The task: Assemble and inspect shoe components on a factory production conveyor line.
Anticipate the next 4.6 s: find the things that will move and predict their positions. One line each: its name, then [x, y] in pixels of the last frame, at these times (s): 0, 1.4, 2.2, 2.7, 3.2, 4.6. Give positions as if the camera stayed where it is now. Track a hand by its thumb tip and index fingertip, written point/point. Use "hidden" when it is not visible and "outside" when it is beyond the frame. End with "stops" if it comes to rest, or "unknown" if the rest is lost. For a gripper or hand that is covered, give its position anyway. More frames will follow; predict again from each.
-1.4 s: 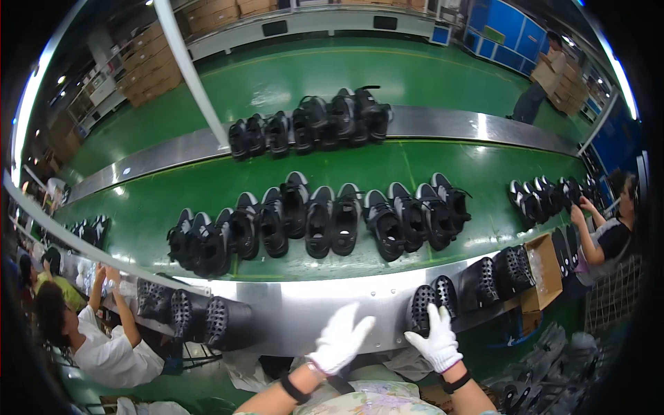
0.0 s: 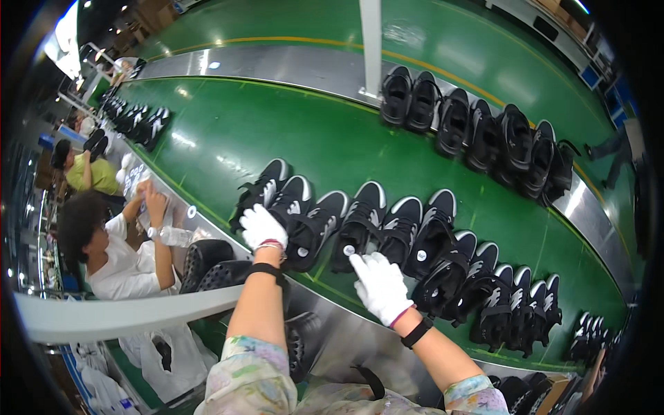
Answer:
black sneaker with grey toe: [259, 194] [300, 191] [301, 222] stops
black sneaker with grey toe: [287, 209] [327, 208] [330, 234] stops
black sneaker with grey toe: [314, 230] [353, 234] [361, 246] stops
black sneaker with grey toe: [359, 226] [390, 227] [406, 238] [392, 239] stops
black sneaker with grey toe: [397, 233] [428, 235] [434, 253] [422, 249] stops
black sneaker with grey toe: [432, 232] [457, 232] [464, 249] [455, 240] stops
black perforated toe insert: hidden hidden hidden [240, 322] [252, 314] [302, 336]
stack of black perforated inserts: hidden hidden hidden [242, 331] [254, 325] [261, 320]
left hand: [267, 219]/[258, 210] [313, 226]/[312, 219] [299, 290]/[293, 258] [225, 330]/[222, 315] [250, 333]/[246, 318] [303, 349]/[289, 326]
right hand: [361, 280]/[356, 249] [392, 262]/[388, 258] [375, 288]/[375, 285] [271, 350]/[266, 338] [254, 337]/[274, 312] [409, 400]/[446, 393]

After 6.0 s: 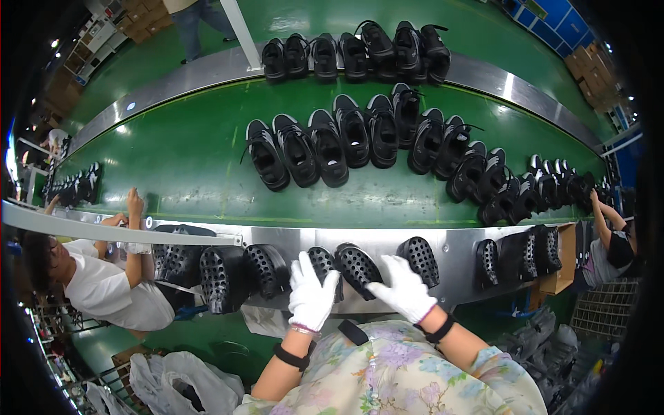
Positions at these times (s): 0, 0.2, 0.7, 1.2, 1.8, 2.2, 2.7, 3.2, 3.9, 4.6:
black sneaker with grey toe: [296, 150] [296, 150] [296, 150] [296, 150] [296, 150] [296, 150] [296, 150] [283, 138] [278, 141] [268, 143]
black perforated toe insert: [358, 267] [358, 268] [372, 268] [372, 268] [379, 264] [391, 271] [292, 157] [324, 173] [307, 166] [281, 163]
black perforated toe insert: [322, 268] [331, 269] [353, 272] stops
left hand: [335, 275]/[301, 253] [346, 275]/[309, 251] [305, 313]/[285, 284] unknown
right hand: [372, 288]/[387, 256] [386, 295]/[384, 279] [398, 308]/[398, 285] unknown

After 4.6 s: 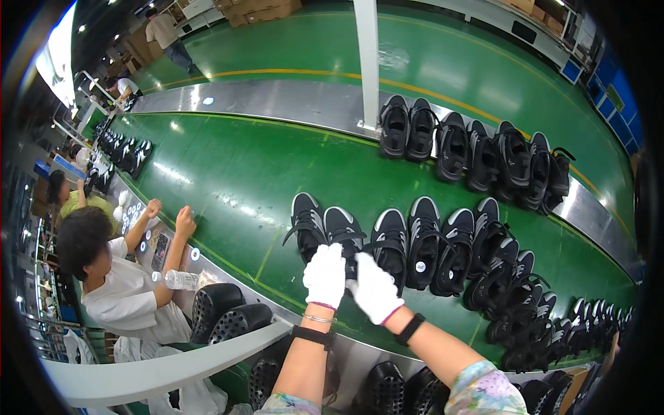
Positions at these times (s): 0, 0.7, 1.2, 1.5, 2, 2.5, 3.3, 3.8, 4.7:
black sneaker with grey toe: [308, 225] [308, 225] [308, 225] [308, 225] [308, 225] [308, 225] [308, 225] [308, 225] [273, 213]
black perforated toe insert: [383, 389] [383, 389] [383, 389] [383, 389] [395, 393] outside outside [246, 229] [288, 249]
left hand: [342, 260]/[339, 251] [340, 255]/[337, 247] [321, 264]/[318, 248] [338, 318]/[332, 294] outside/[286, 404] outside outside [101, 362]/[102, 349] [260, 242]/[264, 229]
right hand: [350, 279]/[360, 257] [348, 259]/[357, 252] [363, 262]/[366, 256] [426, 349]/[421, 343] outside outside outside [161, 317]/[214, 291] [274, 231]/[294, 227]

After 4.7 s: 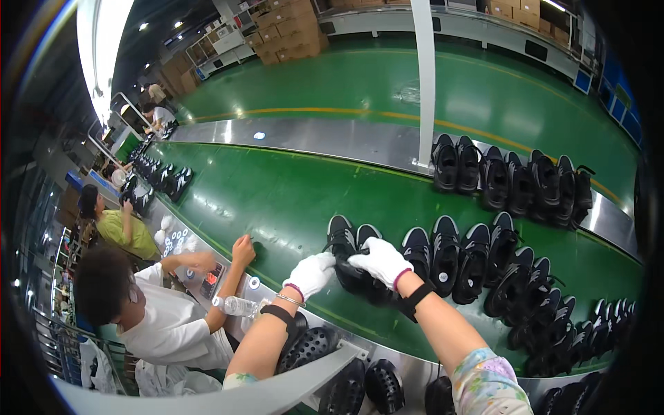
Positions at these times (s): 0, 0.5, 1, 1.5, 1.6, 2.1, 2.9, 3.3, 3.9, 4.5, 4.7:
black sneaker with grey toe: [341, 244] [340, 243] [331, 245] [308, 249] [306, 251] [314, 253] [300, 251] [239, 221] stops
black sneaker with grey toe: [370, 241] [370, 241] [370, 241] [370, 241] [370, 241] [370, 241] [344, 240] [314, 259] stops
left hand: [333, 269]/[335, 258] [336, 267]/[340, 246] [327, 259]/[323, 255] [312, 254]/[310, 250] [310, 254]/[308, 250] [317, 260]/[317, 253] [305, 276]/[303, 269] [267, 242]/[263, 233] [174, 364]/[169, 341] outside/[456, 409] [491, 372]/[492, 356]
right hand: [353, 258]/[367, 255] [354, 272]/[369, 264] [333, 259]/[339, 255] [318, 252]/[320, 249] [317, 252]/[320, 248] [325, 249]/[329, 246] [335, 273]/[336, 275] [310, 233]/[314, 233] unknown

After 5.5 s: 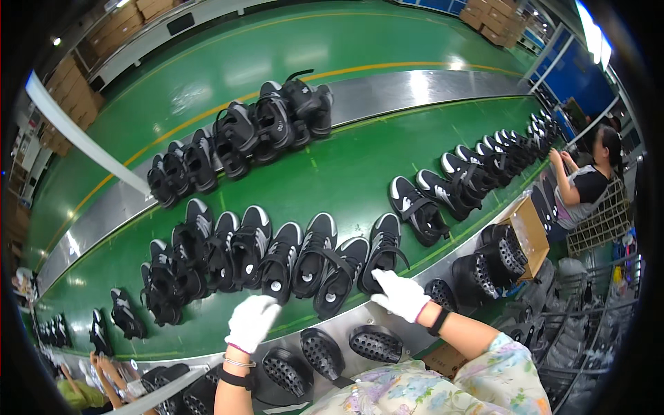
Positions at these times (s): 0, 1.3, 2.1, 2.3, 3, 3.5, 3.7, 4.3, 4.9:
black sneaker with grey toe: [158, 295] [158, 295] [158, 295] [158, 295] [158, 295] [158, 295] [158, 295] [146, 299] [187, 292]
black sneaker with grey toe: [166, 278] [166, 278] [166, 278] [166, 278] [166, 278] [166, 278] [166, 278] [156, 277] [200, 265]
black sneaker with grey toe: [187, 265] [187, 265] [187, 265] [187, 265] [187, 265] [187, 265] [187, 265] [171, 264] [227, 269]
black sneaker with grey toe: [198, 237] [198, 237] [198, 237] [198, 237] [198, 237] [198, 237] [198, 237] [187, 238] [245, 233]
black sneaker with grey toe: [222, 252] [222, 252] [222, 252] [222, 252] [220, 253] [295, 234] [316, 240] stops
black sneaker with grey toe: [250, 246] [250, 246] [250, 246] [250, 246] [241, 253] [328, 225] [340, 224] stops
black sneaker with grey toe: [280, 261] [280, 261] [280, 261] [280, 261] [343, 237] [381, 213] [366, 211] stops
black sneaker with grey toe: [313, 254] [313, 254] [313, 254] [313, 254] [362, 218] [404, 194] [394, 202] stops
pair of black sneakers: [362, 265] [367, 121] [359, 106] stops
left hand: [278, 309]/[273, 305] [246, 296]/[236, 287] [186, 283]/[182, 277] [210, 276]/[203, 268] [229, 275]/[216, 283] [303, 242]/[293, 249] [224, 242]/[218, 245] [159, 296]/[154, 299] [208, 283]/[210, 295]
right hand: [377, 294]/[378, 276] [367, 150]/[376, 144] [335, 169]/[331, 163] [314, 282]/[299, 265] [373, 262]/[368, 255] [403, 238]/[402, 228] [334, 251]/[329, 239] [188, 295]/[179, 279] [252, 288]/[248, 282]

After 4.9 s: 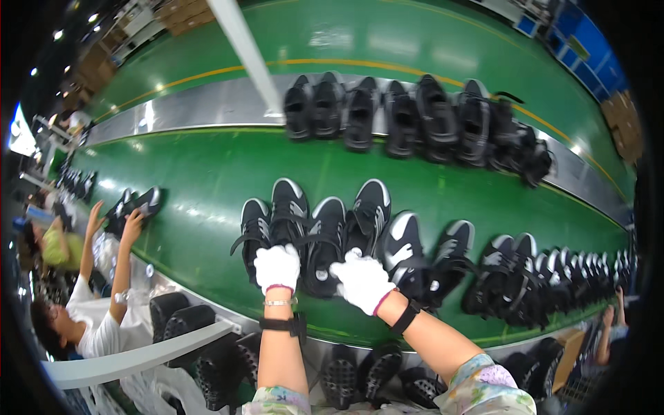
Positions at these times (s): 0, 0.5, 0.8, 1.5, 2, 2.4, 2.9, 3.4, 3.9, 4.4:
black sneaker with grey toe: [254, 237] [295, 248] [289, 261] [289, 261] [289, 261] [289, 261] [289, 261] [281, 247] [281, 244] [287, 288]
black sneaker with grey toe: [288, 218] [332, 237] [321, 239] [321, 239] [321, 239] [321, 239] [321, 239] [318, 233] [314, 232] [321, 272]
black sneaker with grey toe: [325, 246] [360, 258] [360, 258] [360, 258] [360, 258] [360, 258] [360, 258] [353, 256] [361, 243] [363, 270]
black sneaker with grey toe: [367, 218] [396, 233] [396, 233] [396, 233] [396, 233] [396, 233] [396, 233] [391, 226] [388, 212] [385, 233]
black sneaker with grey toe: [405, 254] [405, 254] [405, 254] [427, 261] [433, 257] stops
black sneaker with grey toe: [449, 261] [449, 261] [449, 261] [463, 268] stops
black perforated toe insert: [380, 369] [380, 369] [380, 369] [380, 369] [380, 369] [380, 369] [380, 383] [394, 385] stops
black perforated toe insert: [339, 375] [339, 375] [339, 375] [339, 375] [355, 367] [348, 379] [353, 382] [352, 387] stops
black perforated toe insert: [423, 386] [423, 386] [423, 386] [423, 386] [416, 384] [443, 377] [449, 381] stops
left hand: [289, 245]/[282, 256] [338, 282]/[325, 280] [413, 344]/[420, 319] [434, 324]/[435, 304] [369, 370]/[338, 331] [365, 384]/[339, 346] [369, 383]/[340, 352] [318, 300]/[308, 279] [316, 288]/[305, 279] [335, 332]/[324, 318]
right hand: [343, 284]/[342, 273] [424, 291]/[416, 279] [462, 320]/[465, 303] [462, 315]/[471, 307] [409, 407]/[422, 376] [425, 391]/[450, 360] [372, 389]/[396, 357] [358, 319]/[367, 287] [375, 295]/[380, 277] [399, 326]/[401, 315]

